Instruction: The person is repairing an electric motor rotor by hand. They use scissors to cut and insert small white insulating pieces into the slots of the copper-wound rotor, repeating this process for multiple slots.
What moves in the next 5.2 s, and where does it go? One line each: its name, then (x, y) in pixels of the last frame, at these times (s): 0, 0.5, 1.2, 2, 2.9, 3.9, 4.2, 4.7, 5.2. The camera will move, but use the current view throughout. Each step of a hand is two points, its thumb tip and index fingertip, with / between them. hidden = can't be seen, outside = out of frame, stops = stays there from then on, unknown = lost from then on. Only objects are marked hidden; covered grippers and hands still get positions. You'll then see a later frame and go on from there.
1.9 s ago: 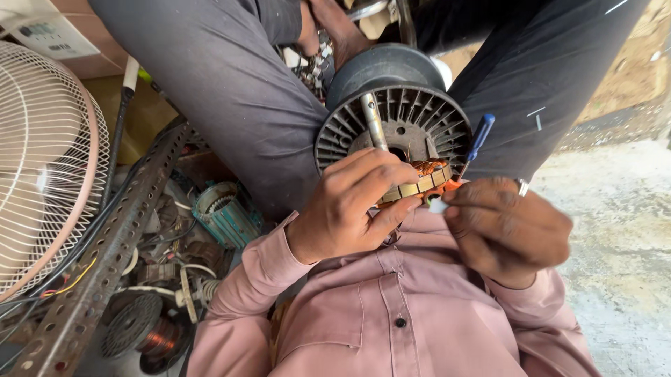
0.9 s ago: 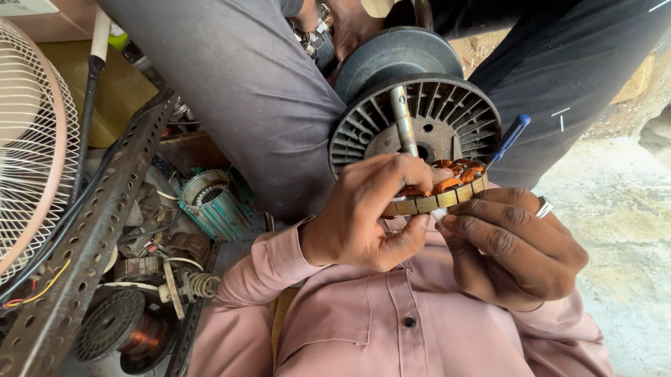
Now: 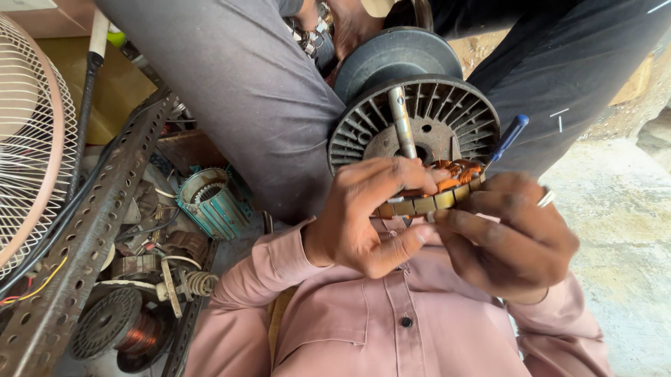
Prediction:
copper-wound rotor with shaft: (428, 193) (425, 179) stops
small white insulating piece: (431, 217) (426, 196) (418, 198) hidden hidden hidden hidden hidden hidden
left hand: (420, 230)/(423, 189) (425, 219)/(406, 196) (417, 220)/(384, 207) (383, 258)/(373, 260) outside outside outside outside outside
right hand: (437, 210)/(446, 204) (438, 208)/(470, 193) (430, 220)/(439, 187) (459, 208)/(476, 186) (465, 218)/(484, 187) (472, 210)/(482, 191) (464, 224)/(472, 211) (449, 220)/(462, 202) (455, 220)/(469, 194)

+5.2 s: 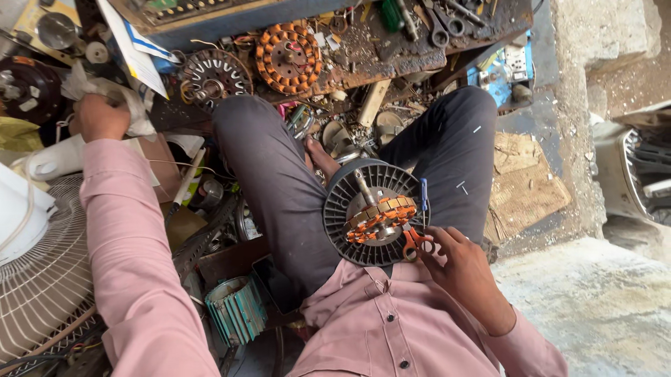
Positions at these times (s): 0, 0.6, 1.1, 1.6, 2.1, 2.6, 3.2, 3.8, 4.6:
orange-handled scissors: (411, 239) (413, 237) (438, 228) (456, 215) (461, 213) (457, 216) (460, 215) (459, 215) (471, 198)
small white insulating piece: hidden hidden hidden hidden hidden hidden (97, 94) (87, 98) (381, 249)
left hand: (123, 100)/(117, 100) (128, 101)/(113, 96) (108, 97)/(94, 80) (109, 104)/(108, 101) (120, 102)/(104, 95) (106, 94)/(100, 95) (81, 84)/(80, 90) (71, 84)/(70, 90) (370, 246)/(367, 241)
right hand: (420, 252)/(422, 230) (417, 252)/(427, 220) (452, 236)/(450, 224) (468, 223)/(469, 212) (473, 223)/(472, 214) (469, 222)/(468, 212) (474, 224)/(473, 216) (473, 223)/(472, 217) (484, 203)/(487, 195)

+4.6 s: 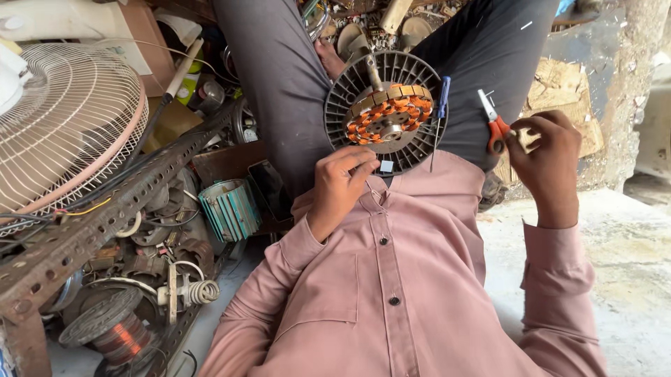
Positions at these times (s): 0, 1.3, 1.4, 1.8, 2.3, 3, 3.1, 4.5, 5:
orange-handled scissors: (497, 128) (407, 201) (406, 201) (410, 202) (490, 135) (467, 147) stops
small white insulating piece: (386, 165) (395, 167) (393, 167) (393, 169) (382, 172) (404, 176) (405, 177) (408, 187) (411, 190)
left hand: (375, 160)/(372, 154) (389, 171)/(394, 167) (390, 172)/(395, 168) (389, 173)/(395, 176) (373, 176)/(380, 167) (399, 174)/(398, 171) (398, 179)/(401, 179) (394, 183)/(397, 176) (410, 184)/(409, 184)
right hand: (510, 135)/(516, 124) (390, 223)/(395, 197) (392, 225)/(395, 198) (396, 223)/(402, 207) (482, 148)/(498, 136) (426, 185)/(419, 180) (425, 184)/(419, 179) (408, 190)/(416, 184) (416, 192)/(416, 182)

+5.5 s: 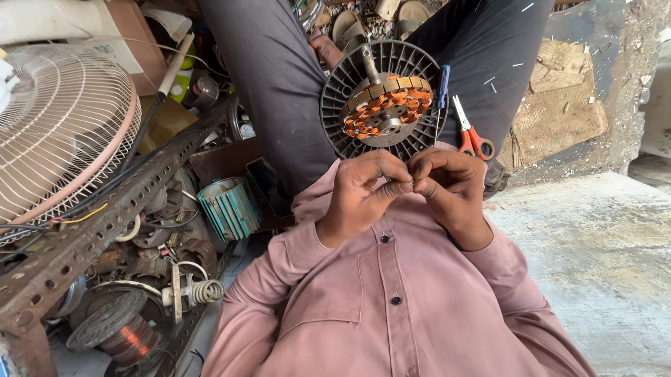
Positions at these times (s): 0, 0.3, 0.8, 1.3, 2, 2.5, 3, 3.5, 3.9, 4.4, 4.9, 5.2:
copper-wound rotor with shaft: (386, 108) (386, 108) (385, 102) (385, 114) (388, 115) (390, 111) (379, 111) (374, 113) (374, 114) (371, 110) (367, 104) (366, 102)
small white insulating piece: (412, 183) (414, 172) (419, 123) (393, 110) (394, 114) (391, 118) (382, 120) (378, 117) (376, 123) (376, 121) hidden hidden
left hand: (412, 187)/(410, 179) (405, 169)/(400, 163) (383, 119)/(373, 102) (375, 113)/(376, 97) (391, 121)/(387, 96) (391, 121)/(388, 95) (365, 122)/(368, 102) (364, 119)/(364, 99) (361, 128)/(363, 105) (373, 126)/(362, 105) (376, 123)/(364, 111) (371, 118)/(361, 104)
right hand: (414, 185)/(419, 179) (408, 182)/(414, 165) (423, 122)/(431, 119) (411, 114)/(403, 105) (404, 121)/(399, 107) (403, 122)/(399, 107) (391, 122)/(388, 110) (377, 118)/(381, 107) (379, 125)/(380, 110) (382, 119)/(400, 116) (379, 121)/(390, 102) (380, 124)/(384, 108)

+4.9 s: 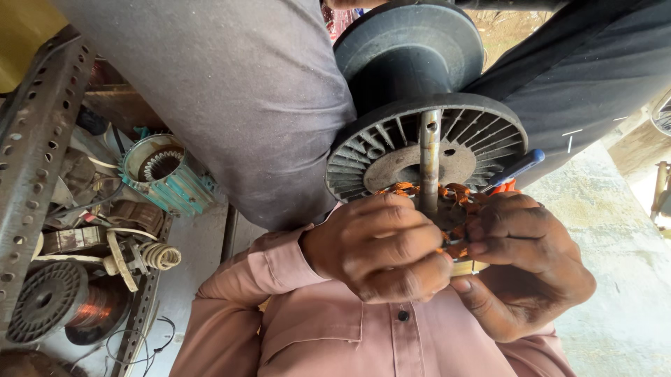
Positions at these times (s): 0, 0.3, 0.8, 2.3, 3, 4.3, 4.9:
copper-wound rotor with shaft: (440, 225) (441, 227) (442, 230) (452, 252) (463, 254) stops
orange-handled scissors: (504, 186) (504, 186) (504, 186) (504, 195) (511, 163) (439, 264) (444, 268)
small white insulating piece: hidden hidden hidden hidden hidden (449, 309) (443, 295)
left hand: (446, 270)/(440, 258) (447, 275)/(439, 247) (440, 279)/(436, 255) (429, 267)/(424, 244) (412, 228)/(405, 228) (443, 313)/(446, 305) (440, 301)/(442, 285)
right hand: (454, 275)/(480, 247) (452, 274)/(466, 247) (449, 275)/(462, 256) (513, 234)/(537, 224) (503, 206)/(533, 182) (423, 313)/(438, 282) (427, 299)/(446, 291)

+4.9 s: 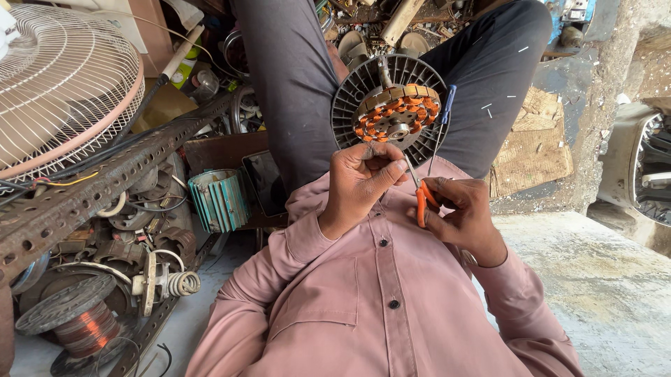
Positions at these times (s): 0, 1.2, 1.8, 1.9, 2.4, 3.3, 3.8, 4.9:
orange-handled scissors: (423, 193) (471, 150) stops
small white insulating piece: (405, 162) (423, 180) (426, 189) (427, 191) (421, 185) (426, 182) (424, 172) (413, 124)
left hand: (402, 163)/(402, 157) (415, 180)/(412, 170) (423, 192)/(415, 181) (424, 196)/(414, 181) (419, 184)/(415, 174) (426, 175)/(420, 173) (411, 168)/(411, 158) (407, 126)/(407, 94)
right hand: (410, 208)/(423, 197) (441, 182)/(434, 173) (431, 194)/(430, 191) (430, 193)/(429, 191) (420, 189)/(425, 182) (429, 188)/(429, 180) (416, 179)/(424, 165) (427, 132)/(424, 121)

